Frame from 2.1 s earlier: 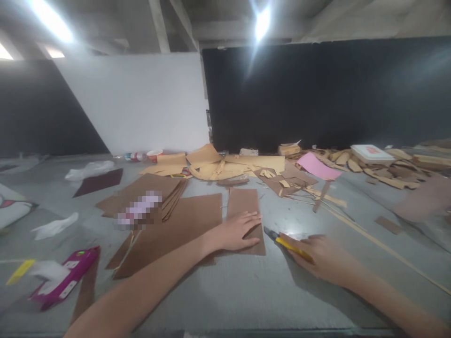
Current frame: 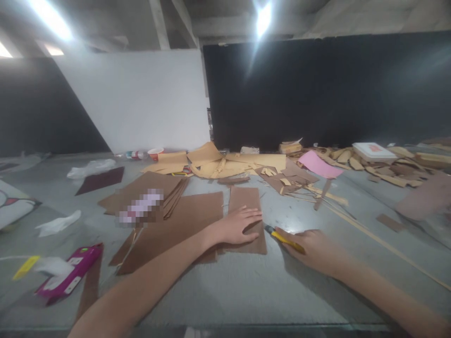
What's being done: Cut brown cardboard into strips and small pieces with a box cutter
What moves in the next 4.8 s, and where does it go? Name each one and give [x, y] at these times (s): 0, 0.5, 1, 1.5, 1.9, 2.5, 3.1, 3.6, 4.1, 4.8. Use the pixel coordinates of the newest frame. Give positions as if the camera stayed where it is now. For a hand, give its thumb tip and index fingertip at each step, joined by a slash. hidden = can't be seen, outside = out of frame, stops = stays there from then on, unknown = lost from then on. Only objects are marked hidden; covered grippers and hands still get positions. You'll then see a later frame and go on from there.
yellow box cutter: [284, 239] [283, 236] [282, 230] [280, 226] [281, 225] [281, 225] [281, 225] [280, 224] stops

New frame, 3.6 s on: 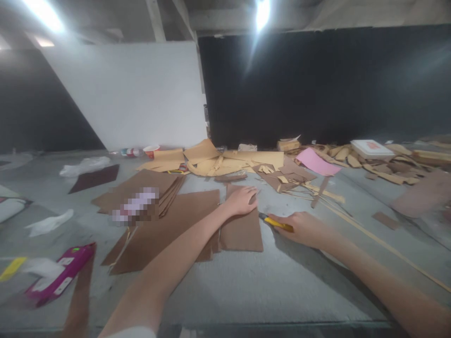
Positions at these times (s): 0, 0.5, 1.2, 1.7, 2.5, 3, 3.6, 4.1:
yellow box cutter: [276, 223] [277, 223] [277, 220] [278, 219] [276, 214] [273, 211] [272, 208] [271, 204]
right hand: [279, 227]/[269, 218] [280, 227]/[270, 217] [278, 224]/[269, 215] [278, 223]/[270, 214] [276, 219]/[269, 210] [276, 215]/[268, 207] [273, 212]/[268, 205] [271, 208]/[266, 200]

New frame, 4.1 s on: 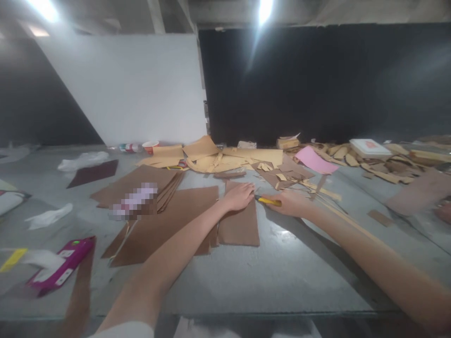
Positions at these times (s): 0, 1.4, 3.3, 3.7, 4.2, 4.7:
yellow box cutter: [268, 200] [268, 195] [278, 176] [268, 172] [257, 176] [253, 179]
left hand: [254, 195]/[257, 188] [256, 200]/[257, 186] [256, 201]/[253, 185] [249, 190]/[251, 183] [235, 185]/[236, 176] [232, 186]/[230, 171]
right hand: [269, 204]/[264, 197] [268, 198]/[264, 192] [274, 184]/[279, 177] [263, 177]/[266, 178] [254, 181]/[255, 186] [244, 184]/[251, 185]

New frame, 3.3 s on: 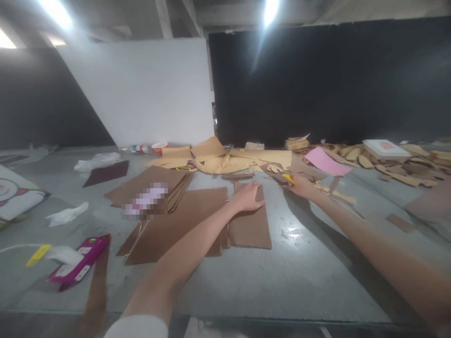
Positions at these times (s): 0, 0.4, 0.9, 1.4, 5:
yellow box cutter: [287, 177] [278, 173] [266, 177] [263, 180] [282, 183]
rectangular brown cardboard piece: [249, 215] [249, 215] [249, 215] [249, 215] [248, 184]
left hand: [265, 203]/[262, 186] [258, 191]/[260, 184] [244, 186]/[245, 177] [240, 187]/[238, 172] [231, 174]/[225, 169]
right hand: [283, 186]/[288, 179] [272, 179]/[275, 179] [262, 182]/[264, 187] [253, 185]/[259, 186] [272, 189]/[259, 194]

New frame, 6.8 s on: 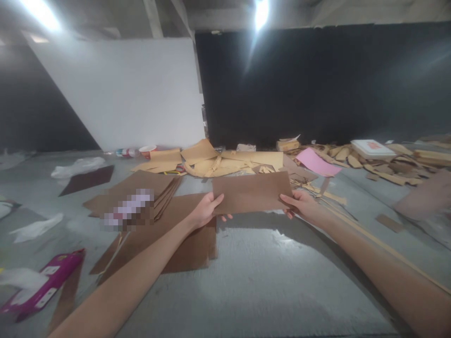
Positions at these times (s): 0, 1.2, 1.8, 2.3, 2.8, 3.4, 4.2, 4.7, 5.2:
rectangular brown cardboard piece: [252, 192] [252, 193] [254, 200] [249, 177] [235, 184] [239, 217] [246, 220] stops
left hand: [227, 196]/[229, 196] [229, 200]/[230, 198] [227, 200]/[224, 198] [211, 177]/[217, 185] [237, 171]/[240, 169] [245, 193]/[255, 199] [256, 204]/[256, 209] stops
right hand: [280, 197]/[279, 203] [283, 193]/[282, 202] [285, 193]/[284, 195] [284, 191]/[287, 193] [265, 217]/[265, 222] [243, 177]/[247, 181] [245, 182]/[246, 177] [244, 183]/[246, 184] [249, 177]/[247, 188]

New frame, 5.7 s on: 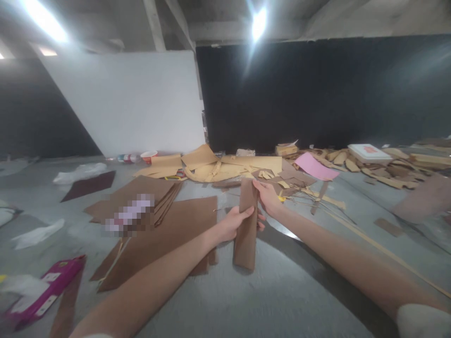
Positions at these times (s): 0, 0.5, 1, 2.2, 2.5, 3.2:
rectangular brown cardboard piece: [247, 223] [245, 208] [240, 202] [220, 190] [227, 179] [223, 181]
left hand: [257, 207]/[259, 216] [247, 197]/[248, 209] [240, 193]/[235, 207] [217, 180]/[220, 191] [233, 185]/[236, 189] [229, 185]/[233, 187]
right hand: [252, 179]/[250, 186] [249, 179]/[249, 190] [242, 186]/[245, 197] [230, 212]/[236, 220] [231, 202]/[239, 210] [236, 206]/[233, 204]

